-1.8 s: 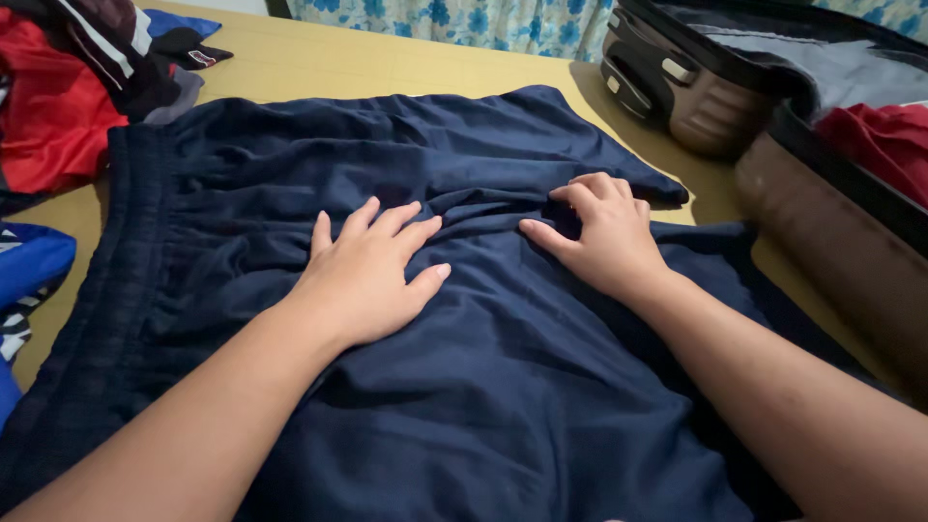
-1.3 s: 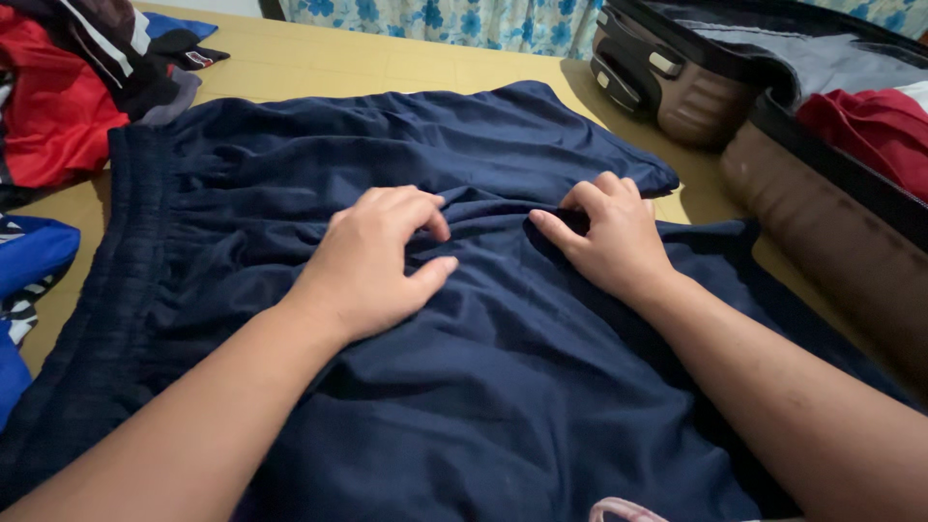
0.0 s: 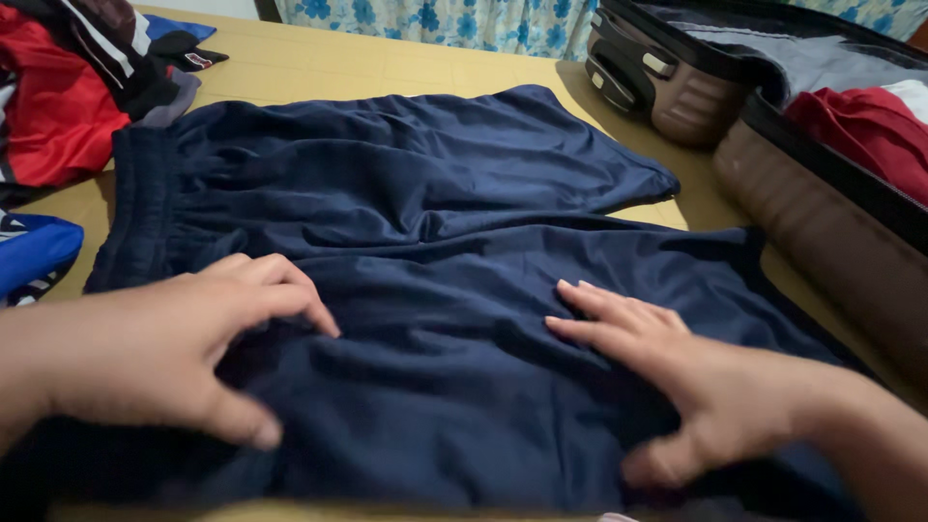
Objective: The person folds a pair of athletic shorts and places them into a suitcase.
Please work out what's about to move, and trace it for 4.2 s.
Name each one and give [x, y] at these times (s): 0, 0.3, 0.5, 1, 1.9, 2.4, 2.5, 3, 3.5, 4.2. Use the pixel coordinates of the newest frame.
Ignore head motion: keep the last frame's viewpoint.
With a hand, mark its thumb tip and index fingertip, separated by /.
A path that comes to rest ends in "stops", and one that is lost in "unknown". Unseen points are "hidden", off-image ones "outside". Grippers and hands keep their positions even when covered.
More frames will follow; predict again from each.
navy athletic shorts with red and white stripes: [435, 276] [430, 248] [448, 210] [434, 247] [426, 220] [423, 271] [425, 271] [424, 277] [417, 249] [405, 251]
left hand: [269, 463]/[335, 328] [298, 311]/[299, 277] [248, 208]/[244, 190] [231, 211]/[251, 205] [394, 251]/[362, 196] [314, 197]/[287, 135] [309, 202]/[272, 100] [308, 210]/[275, 185] [296, 141]/[219, 36] [369, 189]/[312, 138]
right hand: [636, 483]/[547, 322] [632, 323]/[610, 287] [664, 200]/[654, 197] [685, 213]/[648, 200] [529, 257]/[536, 225] [518, 329]/[538, 259] [545, 327]/[594, 218] [606, 256]/[625, 264] [600, 184]/[663, 109] [557, 248]/[583, 210]

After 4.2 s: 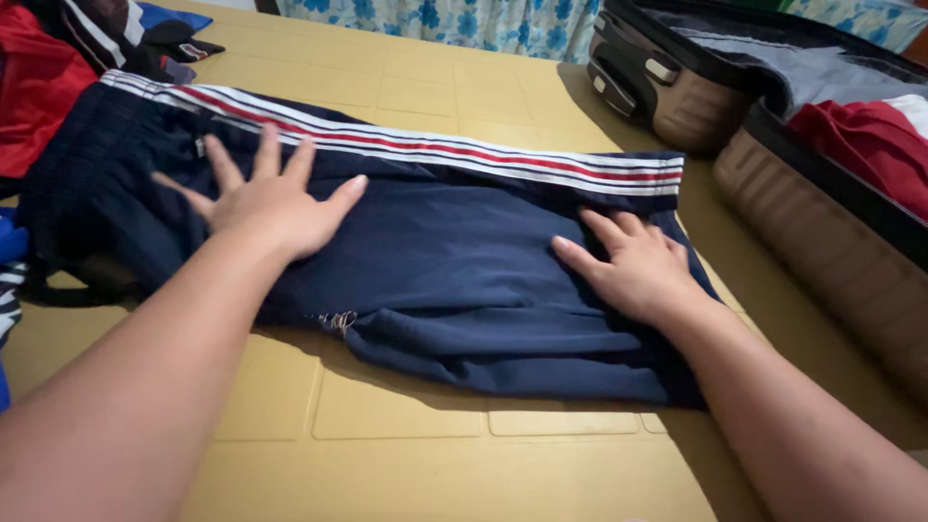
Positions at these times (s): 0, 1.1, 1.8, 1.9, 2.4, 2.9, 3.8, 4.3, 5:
navy athletic shorts with red and white stripes: [399, 249] [398, 230] [405, 228] [404, 229] [398, 229] [410, 234] [397, 270] stops
left hand: [362, 186]/[303, 131] [433, 356]/[449, 253] [450, 288]/[461, 259] [453, 287]/[460, 259] [439, 274]/[451, 245] [387, 277]/[461, 218] [341, 215]/[258, 154] [378, 196]/[362, 165] [373, 197]/[355, 173]
right hand: [556, 249]/[582, 209] [551, 266]/[570, 230] [501, 337]/[510, 256] [502, 335]/[509, 257] [508, 307]/[514, 250] [709, 256]/[650, 199] [601, 235]/[614, 176] [536, 259]/[552, 210] [556, 248]/[581, 194]

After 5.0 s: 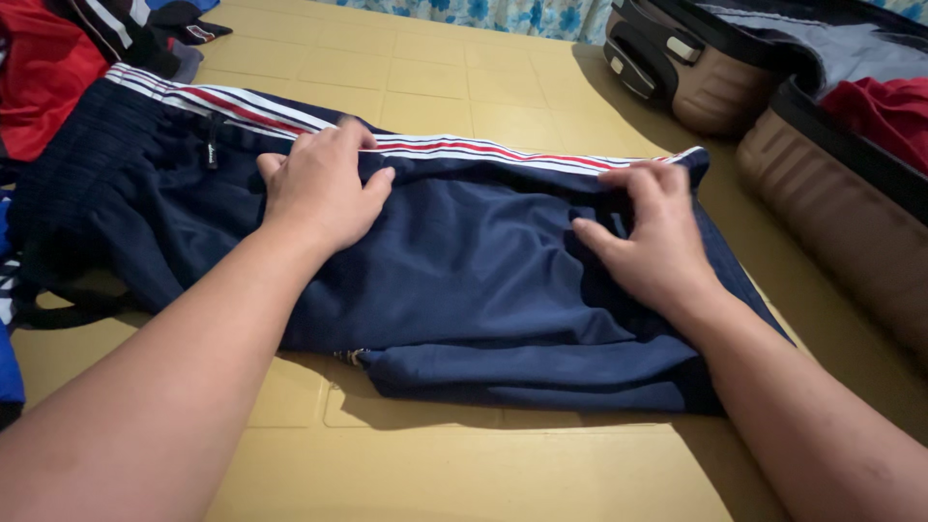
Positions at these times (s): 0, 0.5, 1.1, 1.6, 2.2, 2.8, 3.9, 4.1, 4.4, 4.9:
left hand: [386, 175]/[368, 151] [403, 172]/[396, 154] [425, 198]/[402, 143] [365, 205]/[296, 138] [515, 274]/[488, 199] stops
right hand: [576, 230]/[604, 174] [553, 235]/[559, 191] [496, 229]/[518, 171] [595, 225]/[625, 182] [530, 235]/[553, 189] stops

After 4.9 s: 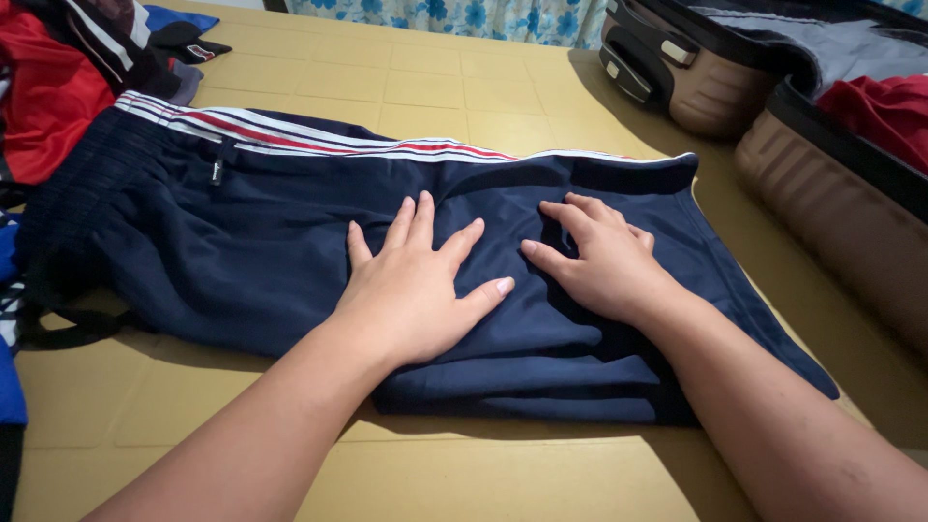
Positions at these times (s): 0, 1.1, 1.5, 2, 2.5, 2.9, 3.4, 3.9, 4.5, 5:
navy athletic shorts with red and white stripes: [406, 258] [429, 265] [431, 268] [460, 269] [511, 286] [521, 285] [528, 280] [549, 287] [529, 280] [516, 270]
left hand: [505, 288]/[477, 217] [192, 199]/[78, 148] [147, 190]/[64, 206] [285, 127]/[213, 56] [470, 226]/[458, 186] [414, 243]/[283, 92] [465, 168]/[418, 118] [540, 261]/[495, 215] [411, 209]/[400, 218] [430, 216]/[427, 278]
right hand: [527, 252]/[546, 207] [485, 258]/[506, 205] [486, 262]/[507, 208] [487, 260]/[508, 207] [489, 265]/[507, 208] [490, 264]/[510, 208] [507, 244]/[503, 210] [538, 215]/[548, 167] [518, 247]/[559, 181] [509, 232]/[488, 158]

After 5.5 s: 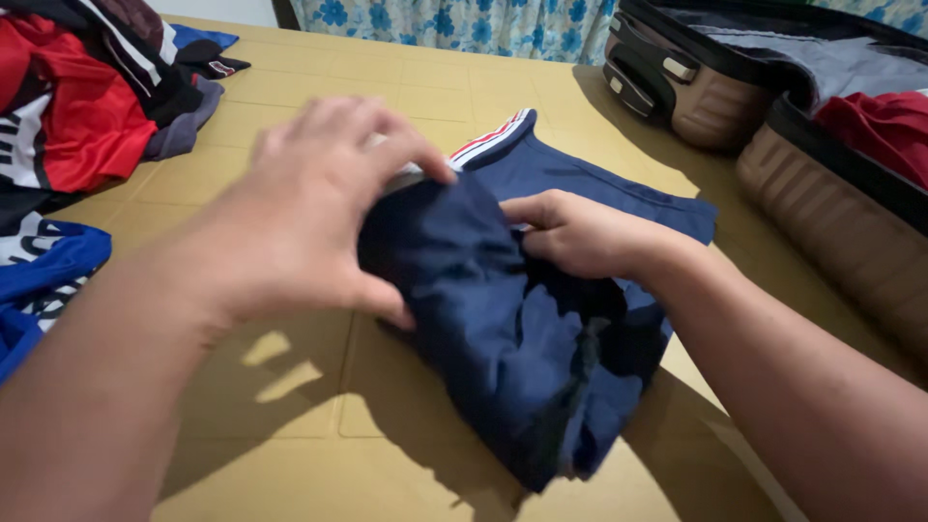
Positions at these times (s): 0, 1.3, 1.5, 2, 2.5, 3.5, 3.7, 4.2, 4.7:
navy athletic shorts with red and white stripes: [529, 290] [533, 267] [515, 261] [504, 271] [507, 272] [509, 286] [504, 301] [512, 289] [514, 283]
left hand: [405, 314]/[430, 188] [513, 251]/[474, 243] [514, 248]/[468, 235] [478, 219]/[425, 230] [538, 348]/[490, 246] [517, 272]/[490, 295] [476, 282]/[431, 278] [429, 234]/[403, 259] [427, 232]/[374, 218]
right hand: [530, 249]/[476, 226] [668, 150]/[654, 135] [547, 247]/[554, 213] [550, 250]/[551, 238] [557, 243]/[564, 237] [530, 268]/[541, 229] [521, 252]/[525, 248] [536, 228]/[547, 222] [485, 371]/[484, 232]

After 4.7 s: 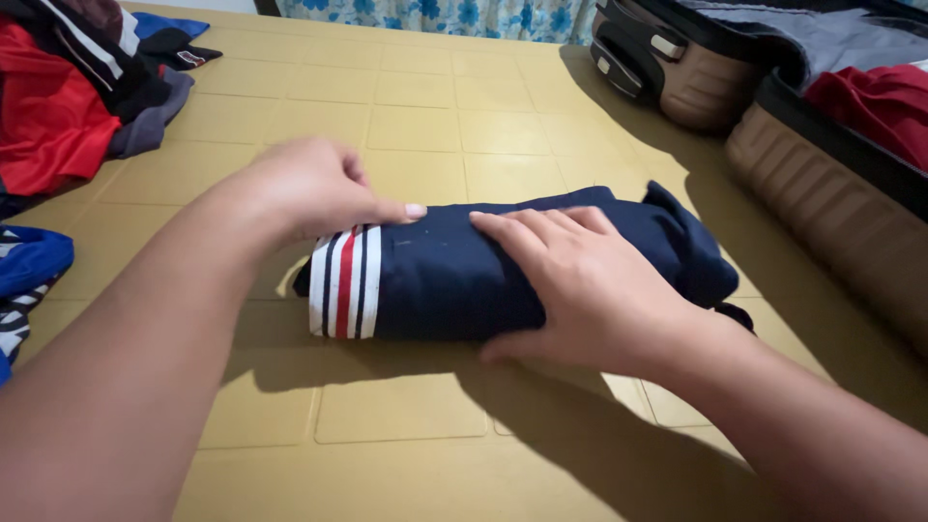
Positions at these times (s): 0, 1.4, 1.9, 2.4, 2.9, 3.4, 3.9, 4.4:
navy athletic shorts with red and white stripes: [508, 268] [483, 234] [523, 220] [597, 236] [666, 179] outside outside outside
left hand: [415, 218]/[360, 205] [466, 242]/[399, 261] [517, 224]/[543, 252] [531, 122]/[571, 131] [637, 63]/[680, 74] outside/[847, 66] outside outside
right hand: [479, 361]/[473, 216] [592, 210]/[642, 152] [553, 224]/[526, 215] [664, 268]/[607, 192] [651, 285]/[709, 103] outside outside outside

